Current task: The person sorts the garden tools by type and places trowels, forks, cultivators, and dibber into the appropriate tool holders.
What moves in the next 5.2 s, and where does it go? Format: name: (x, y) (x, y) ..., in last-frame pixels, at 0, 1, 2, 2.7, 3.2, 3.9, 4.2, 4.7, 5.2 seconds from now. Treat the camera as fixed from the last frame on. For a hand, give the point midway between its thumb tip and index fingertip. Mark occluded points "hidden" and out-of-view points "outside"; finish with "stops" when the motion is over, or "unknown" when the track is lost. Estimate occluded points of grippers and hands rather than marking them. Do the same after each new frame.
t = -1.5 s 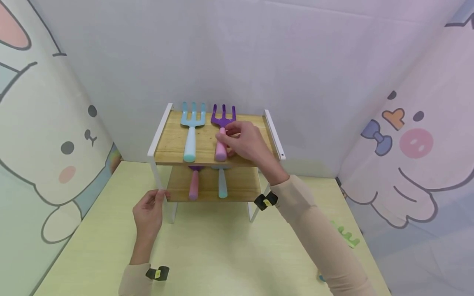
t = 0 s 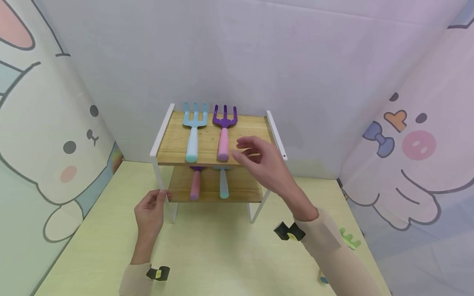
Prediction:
green trowel with yellow handle: (323, 276) (323, 276) (323, 276) (323, 276) (323, 276) (323, 276) (323, 276) (323, 276) (324, 248)
right hand: (234, 149) (252, 173) (268, 200) (279, 215) (286, 223) (302, 234) (311, 238) (324, 247) (330, 257)

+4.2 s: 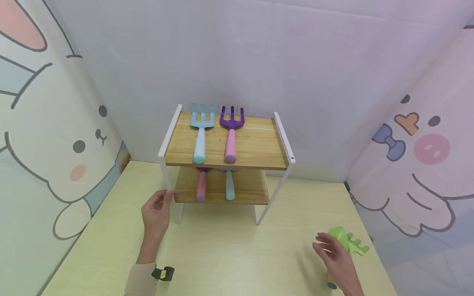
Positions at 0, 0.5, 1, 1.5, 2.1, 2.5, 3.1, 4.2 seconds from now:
green trowel with yellow handle: (339, 237) (339, 237) (335, 254) (335, 253) (331, 253) (329, 252) (332, 255) (328, 253)
right hand: (318, 242) (331, 252) (338, 262) (337, 268) (330, 269) stops

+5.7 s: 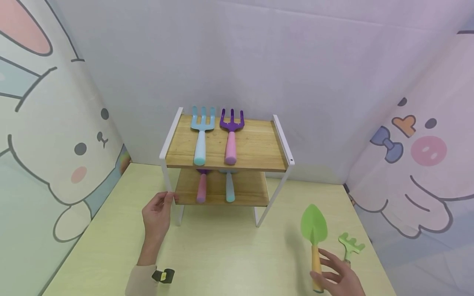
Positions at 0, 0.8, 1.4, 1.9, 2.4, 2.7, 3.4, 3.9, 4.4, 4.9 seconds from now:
green trowel with yellow handle: (315, 246) (304, 242) (291, 239) (281, 236) (273, 228) (270, 224) (263, 212) (259, 203) (257, 194) (254, 191)
right hand: (316, 266) (306, 262) (293, 261) (283, 257) (275, 250) (271, 245) (263, 231) (258, 221) (256, 211) (251, 205)

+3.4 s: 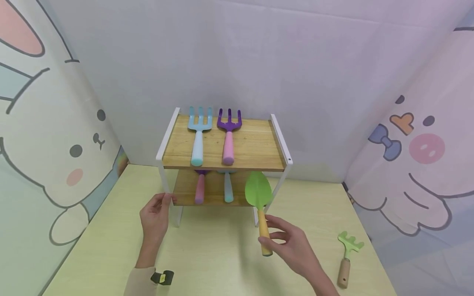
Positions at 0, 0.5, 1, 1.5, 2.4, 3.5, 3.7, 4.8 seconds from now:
green trowel with yellow handle: (261, 212) (257, 203) (255, 194) (253, 191) (249, 187) (249, 180) stops
right hand: (262, 231) (257, 221) (254, 211) (249, 205) (245, 198) (248, 188) (249, 186) (246, 190)

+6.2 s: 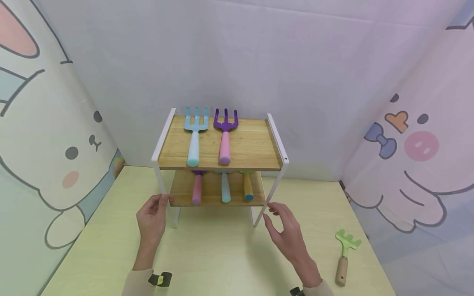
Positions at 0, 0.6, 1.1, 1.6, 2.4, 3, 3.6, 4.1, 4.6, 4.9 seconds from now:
right hand: (268, 214) (286, 223) (302, 232) (316, 239) (333, 252) (348, 261) (350, 268) (349, 267) (346, 267) (344, 264)

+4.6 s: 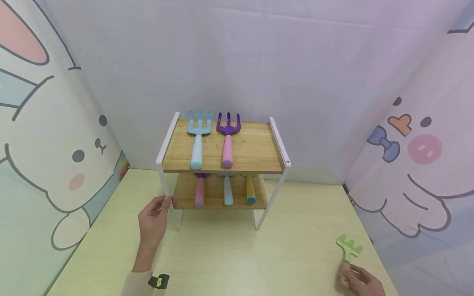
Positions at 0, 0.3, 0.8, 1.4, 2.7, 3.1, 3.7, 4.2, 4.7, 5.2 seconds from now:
green rake with wooden handle: (346, 261) (344, 257) (341, 250) (335, 244) (322, 229) (317, 225) (307, 222) (294, 220) (279, 208) (273, 195)
right hand: (350, 272) (348, 269) (343, 262) (338, 254) (327, 242) (321, 237) (312, 233) (303, 230) (288, 221) (282, 206)

